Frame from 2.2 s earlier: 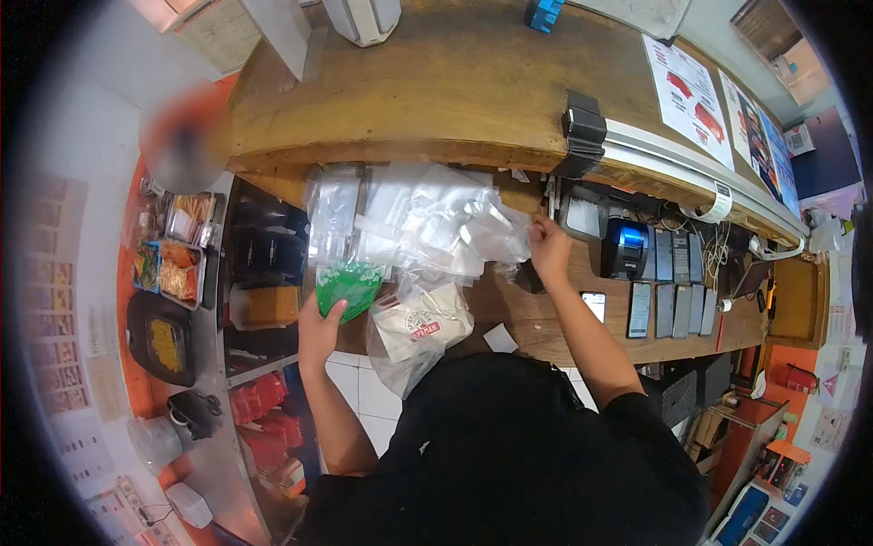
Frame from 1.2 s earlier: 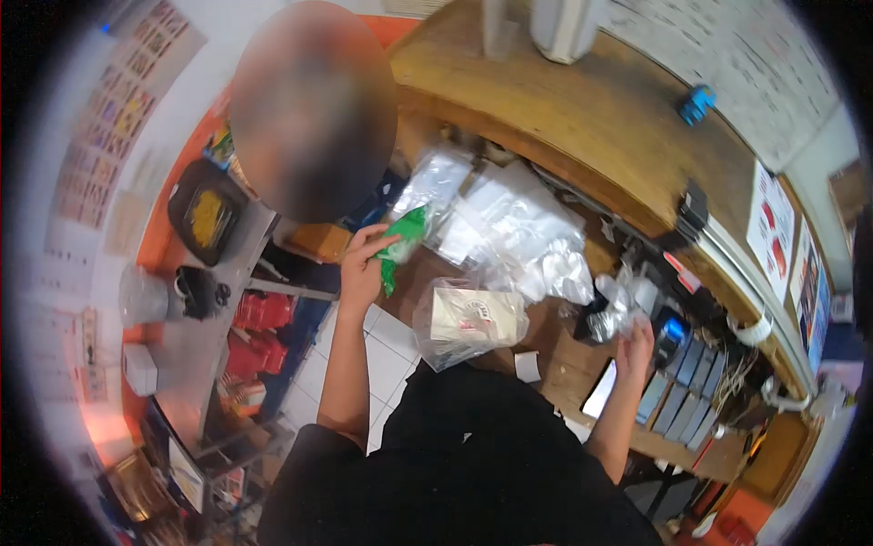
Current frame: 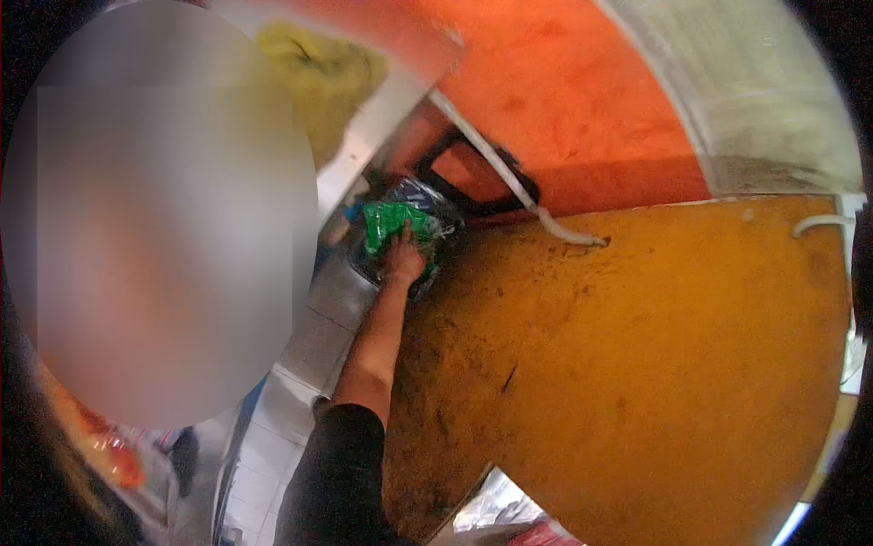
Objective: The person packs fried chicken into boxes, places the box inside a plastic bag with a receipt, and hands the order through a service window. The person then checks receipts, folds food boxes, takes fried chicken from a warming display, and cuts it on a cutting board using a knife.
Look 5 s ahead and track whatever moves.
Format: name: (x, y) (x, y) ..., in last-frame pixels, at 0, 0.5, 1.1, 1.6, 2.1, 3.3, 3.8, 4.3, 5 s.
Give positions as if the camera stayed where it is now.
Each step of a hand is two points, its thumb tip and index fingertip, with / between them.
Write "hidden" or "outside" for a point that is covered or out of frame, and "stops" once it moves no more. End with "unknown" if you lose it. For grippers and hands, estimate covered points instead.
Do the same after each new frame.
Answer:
cream and red food box: (543, 536) (543, 536) (543, 536) (543, 536) outside outside hidden hidden outside
clear plastic carrier bag: outside outside outside outside outside outside outside (540, 538) outside
left hand: (415, 250)/(413, 231) (391, 255)/(390, 252) outside outside outside outside outside outside/(559, 544) outside/(560, 539)
right hand: (757, 501)/(759, 489) (758, 485)/(759, 475) outside outside outside outside outside outside outside

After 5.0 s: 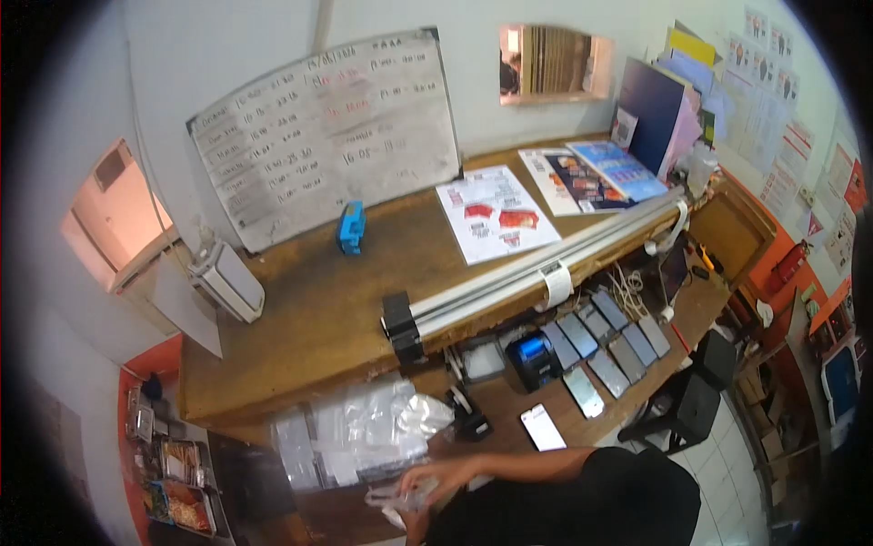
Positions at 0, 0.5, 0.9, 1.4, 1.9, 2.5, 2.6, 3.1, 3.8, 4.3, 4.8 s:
cream and red food box: (416, 502) (430, 484) (430, 484) (430, 484) (430, 484) (430, 484) (430, 484) (425, 501) (418, 491) stops
clear plastic carrier bag: (404, 500) (420, 490) (419, 491) (419, 490) (420, 488) (424, 483) (424, 485) (414, 497) (409, 487) stops
thin plastic cable tie: hidden hidden hidden hidden (492, 351) (461, 378) (453, 389) (387, 481) (407, 495) (407, 486) (407, 483)
left hand: (425, 492)/(415, 485) (427, 483)/(419, 482) (428, 484)/(418, 486) (429, 486)/(421, 485) (429, 486)/(422, 487) (432, 494)/(414, 492) (431, 498)/(414, 493) (409, 497)/(400, 490) (418, 511)/(410, 502) (412, 498)/(410, 492) (409, 493)/(406, 488)
right hand: (428, 505)/(405, 494) (510, 374)/(506, 371) (477, 350)/(479, 349) (482, 351)/(488, 348) (496, 346)/(494, 348) (468, 375)/(463, 375) (460, 387)/(455, 387) (405, 488)/(389, 480) (406, 491)/(401, 492) (409, 478)/(402, 475) (415, 480)/(406, 472)

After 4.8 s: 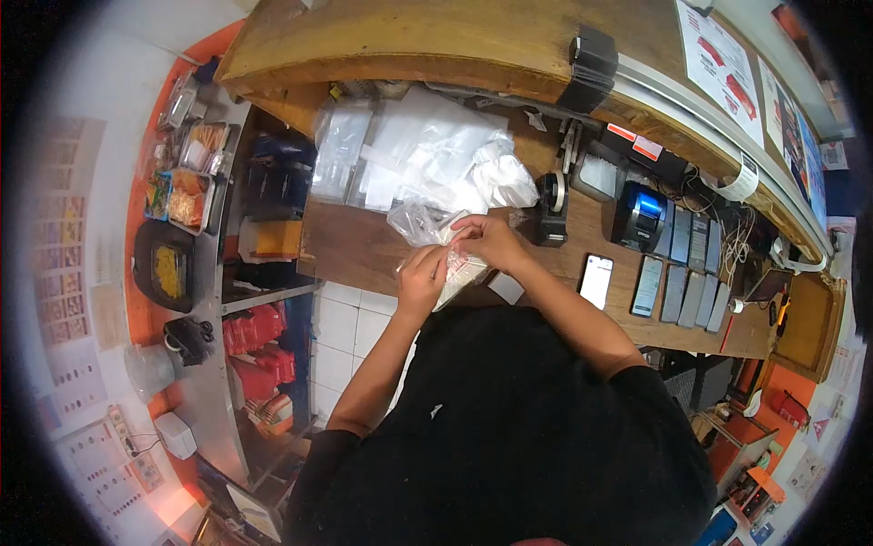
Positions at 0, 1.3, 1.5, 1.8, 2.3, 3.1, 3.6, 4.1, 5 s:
cream and red food box: (457, 268) (456, 264) (457, 264) (456, 263) (456, 265) (467, 255) (468, 260) (482, 261) (569, 271)
clear plastic carrier bag: (439, 250) (439, 248) (440, 248) (440, 247) (439, 248) (448, 245) (459, 244) (476, 250) (564, 263)
left hand: (444, 259)/(446, 250) (446, 261)/(449, 250) (446, 261)/(449, 250) (445, 261)/(449, 251) (448, 258)/(448, 250) (448, 268)/(443, 261) (459, 291)/(446, 257) (474, 294)/(459, 256) (684, 57)/(676, 3)
right hand: (458, 247)/(454, 231) (457, 245)/(456, 231) (457, 246)/(455, 231) (456, 248)/(454, 233) (455, 252)/(451, 239) (448, 266)/(445, 266) (676, 209)/(668, 202) (744, 203)/(746, 200) (821, 155)/(829, 158)

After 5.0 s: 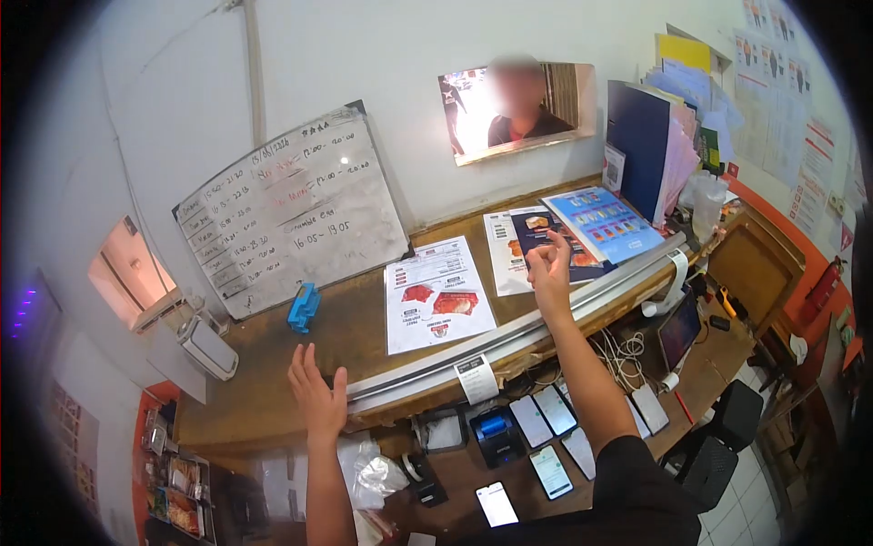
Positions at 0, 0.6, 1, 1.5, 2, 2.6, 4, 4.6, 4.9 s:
long white printed receipt: hidden (510, 138) (511, 176) (415, 431) (505, 519) (467, 505) (478, 501) (420, 512) (415, 524)
left hand: (339, 370)/(309, 346) (341, 373)/(326, 360) (336, 375)/(324, 361) (484, 467)/(493, 446) (459, 520)/(462, 502) (463, 491)/(463, 486) (474, 506)/(471, 503) (419, 515)/(418, 513) (410, 525)/(409, 518)
right hand: (530, 252)/(548, 232) (541, 203)/(543, 205) (521, 181)/(512, 180) (471, 449)/(472, 426) (514, 508)/(518, 497) (561, 457)/(564, 454) (535, 464)/(531, 465) (434, 513)/(435, 499) (437, 515)/(437, 510)

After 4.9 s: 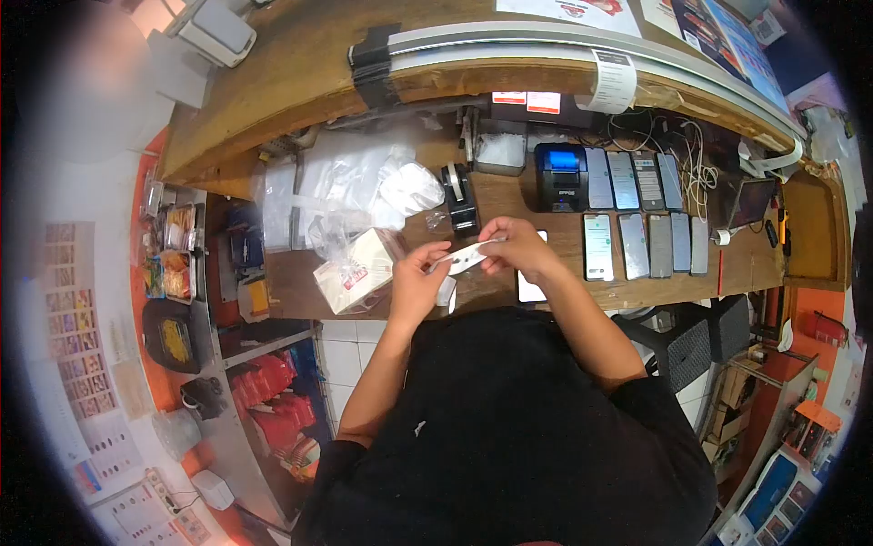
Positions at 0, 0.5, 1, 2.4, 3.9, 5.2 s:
long white printed receipt: (464, 257) (438, 252) (431, 258) (456, 251) (469, 262) (324, 292)
left hand: (449, 259)/(448, 248) (420, 267)/(423, 264) (410, 261)/(413, 257) (449, 245)/(444, 247) (469, 249)/(465, 253) (314, 265)/(312, 266)
right hand: (480, 252)/(482, 244) (459, 248)/(470, 244) (450, 245)/(447, 248) (471, 258)/(468, 243) (479, 292)/(482, 302) (359, 280)/(356, 257)

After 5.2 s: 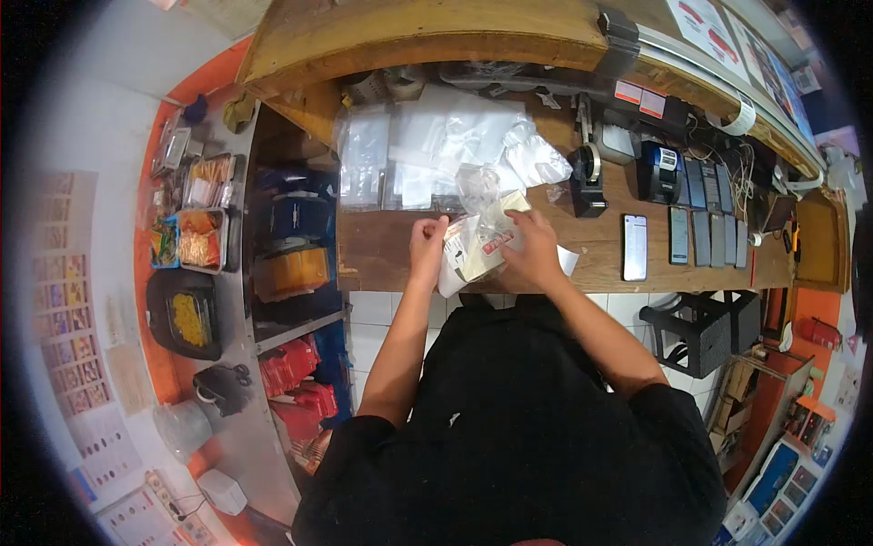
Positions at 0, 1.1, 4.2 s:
cream and red food box: (491, 238) (821, 117) hidden
clear plastic carrier bag: (487, 224) (821, 107) hidden
left hand: (447, 223)/(440, 225) (578, 280)/(553, 249) (597, 244)/(578, 236)

